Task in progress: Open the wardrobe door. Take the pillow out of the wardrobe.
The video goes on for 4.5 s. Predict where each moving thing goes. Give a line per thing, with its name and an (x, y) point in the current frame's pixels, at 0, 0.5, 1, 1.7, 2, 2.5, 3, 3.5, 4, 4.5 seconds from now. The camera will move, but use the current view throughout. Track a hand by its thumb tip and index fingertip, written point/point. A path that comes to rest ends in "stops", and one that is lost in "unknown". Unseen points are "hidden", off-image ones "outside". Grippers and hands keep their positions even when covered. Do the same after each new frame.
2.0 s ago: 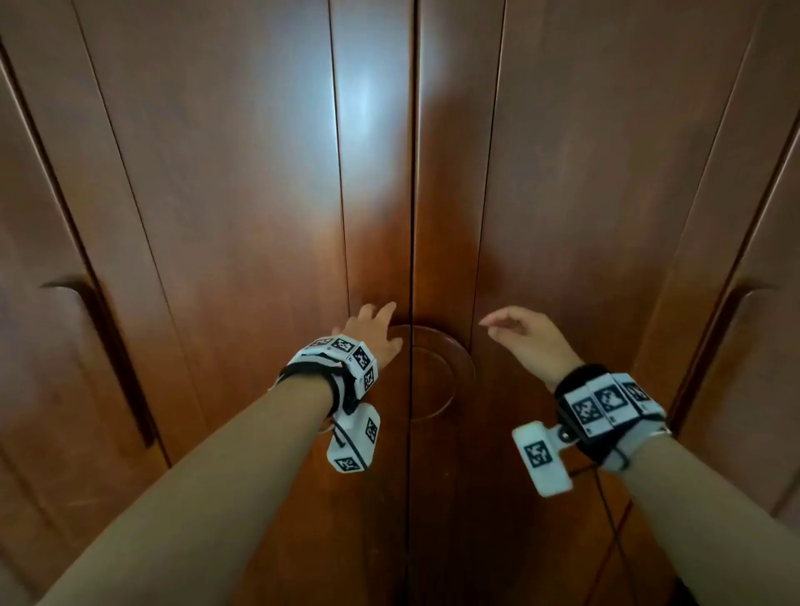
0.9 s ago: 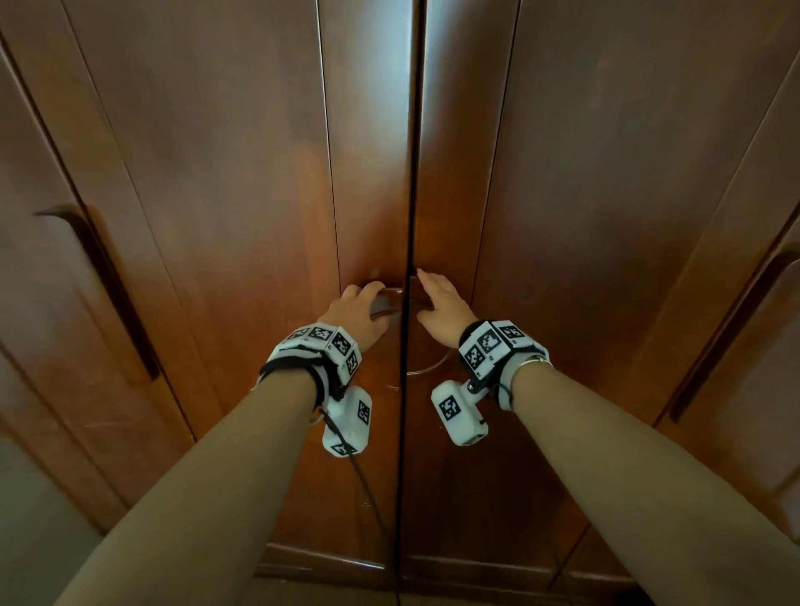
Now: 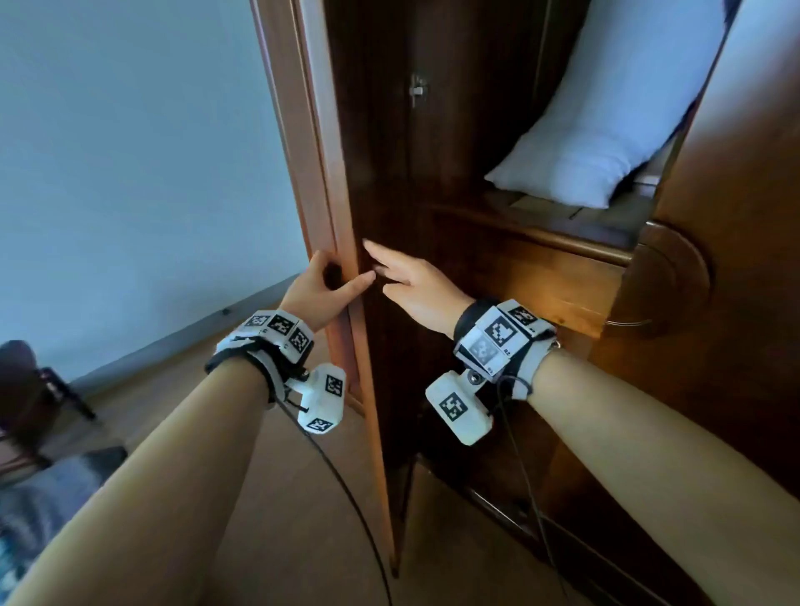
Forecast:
brown wooden wardrobe door: (355, 225) (335, 253) (322, 255) (300, 222) stops
white pillow: (619, 100) (619, 100) (619, 100) (619, 100) (619, 100) (619, 100) (611, 95) (614, 107) (601, 97) (533, 133)
left hand: (373, 274)/(346, 270) (262, 254)/(252, 250) (231, 241)/(218, 239) (289, 233)/(285, 225) (405, 233)/(411, 235) (486, 155)/(491, 151) (530, 138)/(513, 136) (555, 142)/(525, 150) (535, 134)/(529, 132) (486, 133)/(481, 124)
right hand: (391, 291)/(366, 243) (321, 303)/(298, 296) (338, 301)/(315, 296) (459, 292)/(439, 285) (515, 244)/(495, 241) (556, 156)/(548, 150) (592, 143)/(637, 150) (581, 162)/(591, 172) (574, 152)/(585, 160) (546, 139)/(553, 125)

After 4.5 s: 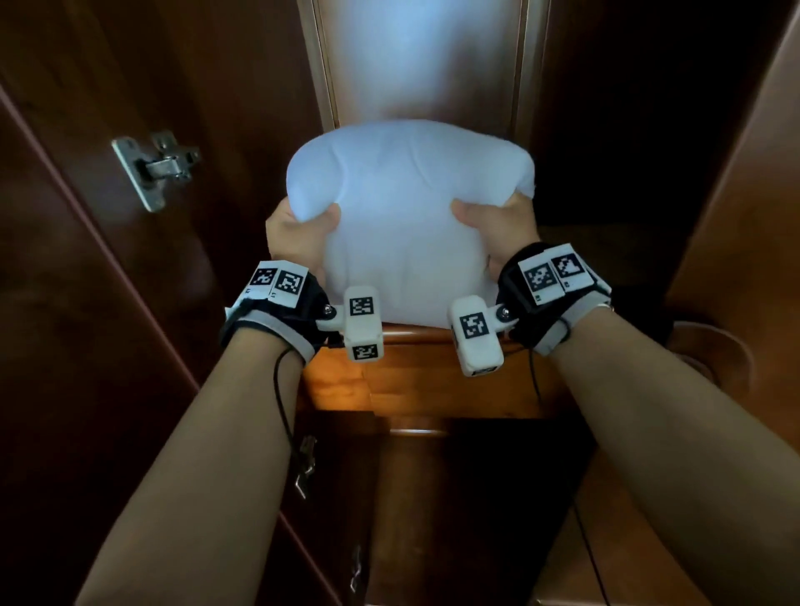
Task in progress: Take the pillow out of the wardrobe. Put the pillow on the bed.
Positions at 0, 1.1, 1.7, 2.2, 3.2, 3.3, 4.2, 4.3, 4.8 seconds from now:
white pillow: (410, 200) outside outside outside hidden hidden hidden hidden hidden

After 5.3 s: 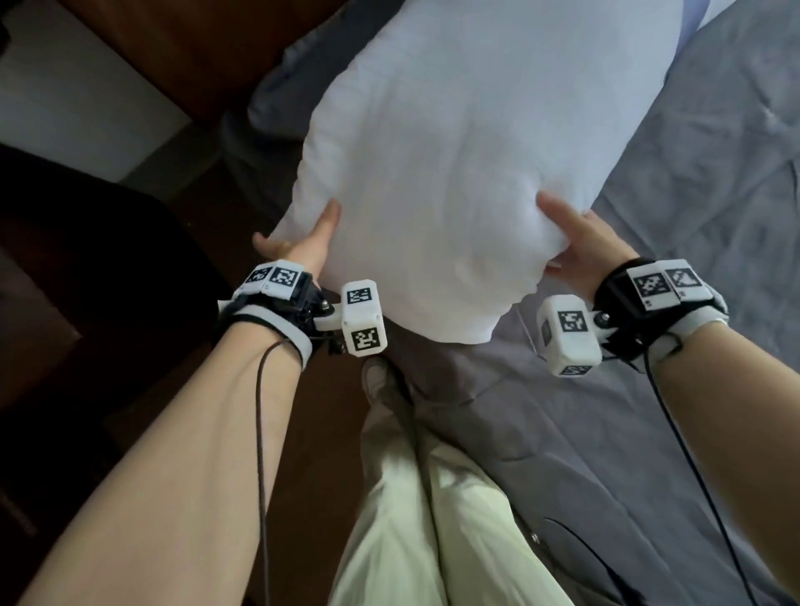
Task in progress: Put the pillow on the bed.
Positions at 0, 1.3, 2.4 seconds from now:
white pillow: (481, 125) (476, 39) (473, 42)
left hand: (338, 198)/(260, 234) (307, 94)/(301, 117) (274, 120)/(283, 128)
right hand: (537, 195)/(528, 198) (517, 134)/(521, 137) (508, 147)/(529, 154)

